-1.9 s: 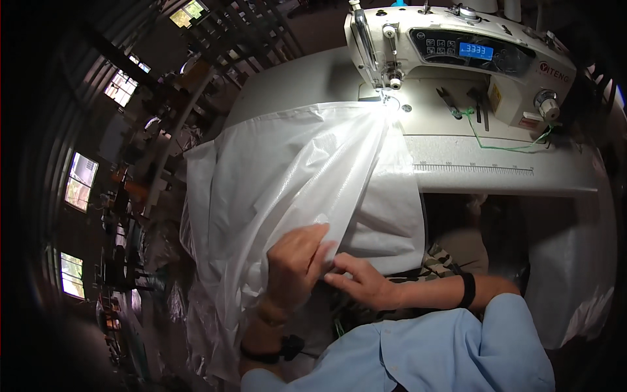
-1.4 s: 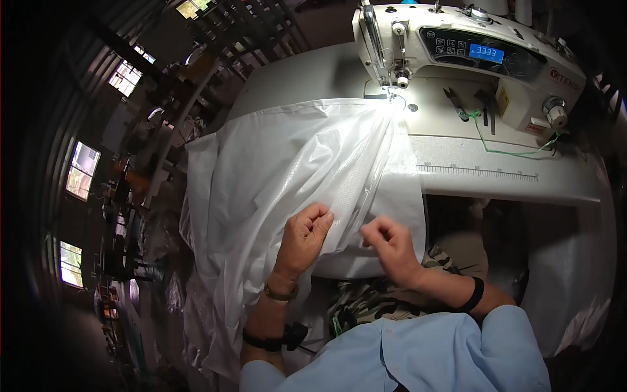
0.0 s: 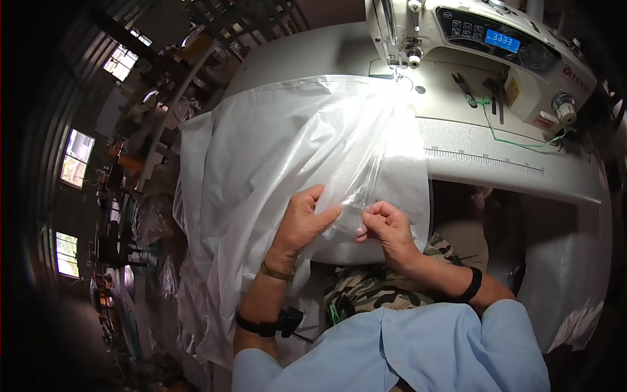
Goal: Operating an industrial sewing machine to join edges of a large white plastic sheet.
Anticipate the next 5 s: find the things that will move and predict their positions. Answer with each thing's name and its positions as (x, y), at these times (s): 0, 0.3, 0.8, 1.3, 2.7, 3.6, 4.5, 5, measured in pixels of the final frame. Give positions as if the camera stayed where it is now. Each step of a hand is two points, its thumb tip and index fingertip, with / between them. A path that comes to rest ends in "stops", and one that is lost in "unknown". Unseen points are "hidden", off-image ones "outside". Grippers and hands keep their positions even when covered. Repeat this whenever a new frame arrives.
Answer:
large white plastic sheet: (289, 176) (288, 180) (291, 177) (296, 177) (287, 180) (284, 164) (277, 173) (281, 171)
left hand: (340, 207)/(343, 201) (347, 212)/(342, 203) (362, 210)/(364, 215) (365, 204)/(364, 201) (328, 122)/(326, 110) (400, 113)/(393, 109) (392, 112)/(396, 106) (397, 115)/(398, 108)
right hand: (363, 215)/(361, 213) (367, 219)/(368, 220) (363, 222)/(370, 220) (423, 213)/(435, 202) (398, 189)/(402, 184) (391, 191)/(391, 183) (404, 96)/(402, 93) (401, 93)/(403, 92)

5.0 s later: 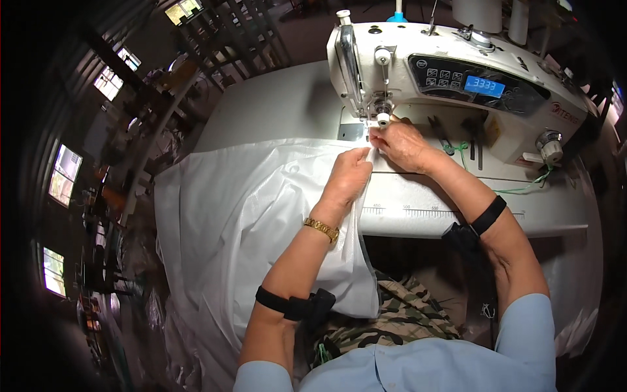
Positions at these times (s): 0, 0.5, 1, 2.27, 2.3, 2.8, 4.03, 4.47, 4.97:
large white plastic sheet: (255, 227) (254, 233) (252, 234) (256, 230) (257, 229) (264, 244) (262, 264) (252, 280) (260, 254)
left hand: (370, 166)/(371, 156) (366, 162)/(368, 145) (366, 157)/(369, 147) (363, 153)/(363, 148) (363, 153)/(362, 148) (369, 256)/(363, 239) (302, 351)/(290, 342) (113, 311)/(102, 311) (244, 298)/(241, 291)
right hand: (374, 142)/(377, 139) (373, 144)/(377, 141) (384, 152)/(376, 144) (380, 152)/(379, 145) (381, 154)/(378, 145) (376, 291)/(380, 283) (323, 287)/(326, 291) (322, 315)/(326, 318) (297, 343)/(295, 339)

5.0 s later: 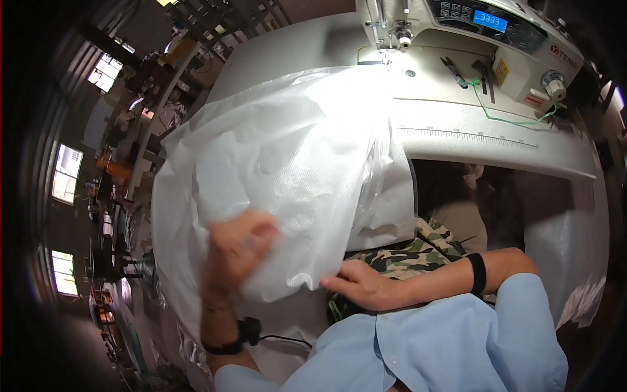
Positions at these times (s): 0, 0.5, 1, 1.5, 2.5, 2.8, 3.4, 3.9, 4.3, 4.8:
large white plastic sheet: (279, 186) (273, 198) (276, 200) (277, 197) (280, 180) (279, 175) (271, 201) (274, 195) (266, 163) (265, 173)
left hand: (263, 232)/(259, 226) (324, 232)/(324, 230) (344, 236)/(338, 238) (359, 243)/(352, 243) (328, 220)/(328, 220) (337, 221)/(337, 220) (373, 233)/(372, 228) (369, 232)/(370, 231) (307, 206)/(304, 204) (343, 242)/(342, 241)
right hand: (321, 283)/(318, 283) (366, 257)/(376, 256) (359, 265)/(363, 268) (358, 270)/(377, 270) (365, 189)/(366, 178) (344, 238)/(339, 229) (389, 254)/(396, 251) (366, 280)/(372, 271) (345, 173)/(345, 172) (339, 220)/(330, 214)

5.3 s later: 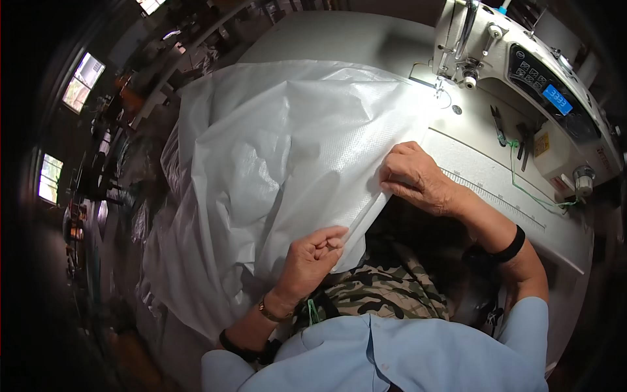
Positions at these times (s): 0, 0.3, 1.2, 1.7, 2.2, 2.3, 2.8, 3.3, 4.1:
large white plastic sheet: (274, 176) (271, 174) (269, 176) (268, 177) (268, 176) (269, 173) (271, 168) (270, 177) (289, 148)
left hand: (342, 252)/(346, 235) (352, 250)/(355, 225) (352, 229)/(357, 217) (358, 232)/(374, 208) (361, 220)/(375, 205) (359, 219)/(373, 204) (348, 217)/(361, 199) (381, 234)/(380, 233) (402, 192)/(397, 197)
right hand: (387, 189)/(388, 182) (387, 199)/(384, 186) (387, 198)/(390, 192) (386, 197)/(394, 189) (398, 182)/(414, 157) (401, 174)/(418, 150) (414, 136)/(429, 120) (426, 126)/(437, 116) (426, 121)/(435, 111)

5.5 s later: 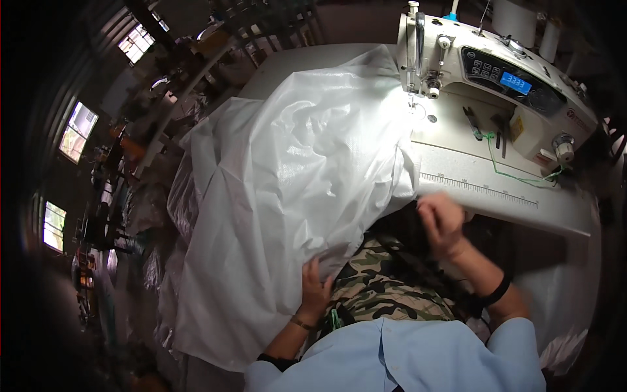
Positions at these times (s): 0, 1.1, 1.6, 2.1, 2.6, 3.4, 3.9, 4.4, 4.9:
large white plastic sheet: (279, 191) (284, 185) (287, 190) (299, 202) (296, 199) (285, 201) (283, 202) (287, 203) (293, 167)
left hand: (333, 278)/(320, 259) (325, 297)/(318, 282) (348, 276)/(350, 267) (348, 258)/(348, 242) (356, 250)/(356, 236) (361, 223)/(360, 223) (384, 243)/(383, 241) (375, 242)/(374, 244) (338, 202)/(333, 204)
right hand: (422, 204)/(420, 198) (393, 217)/(386, 216) (411, 213)/(412, 205) (417, 280)/(406, 278) (408, 285)/(402, 284) (382, 279)/(380, 278) (376, 285)/(388, 283) (363, 296)/(371, 291) (321, 230)/(321, 205)

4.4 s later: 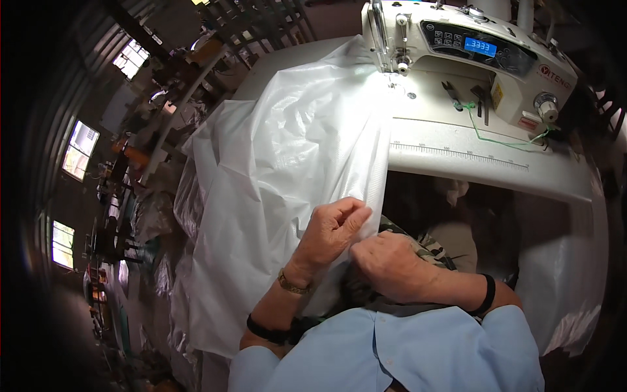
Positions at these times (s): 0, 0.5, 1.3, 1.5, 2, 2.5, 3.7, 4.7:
large white plastic sheet: (276, 181) (280, 148) (269, 172) (263, 187) (265, 191) (266, 195) stops
left hand: (362, 212)/(362, 216) (317, 170)/(313, 172) (348, 227)/(345, 225) (349, 223)/(347, 221) (348, 223)/(346, 213) (361, 216)/(351, 211) (356, 217)/(350, 218) (354, 220)/(349, 220)
right hand: (355, 268)/(362, 262) (313, 209)/(313, 187) (365, 212)/(368, 203) (360, 194)/(357, 190) (365, 194)/(362, 191) (371, 204)/(366, 196) (368, 208)/(357, 203) (361, 204)/(361, 202)

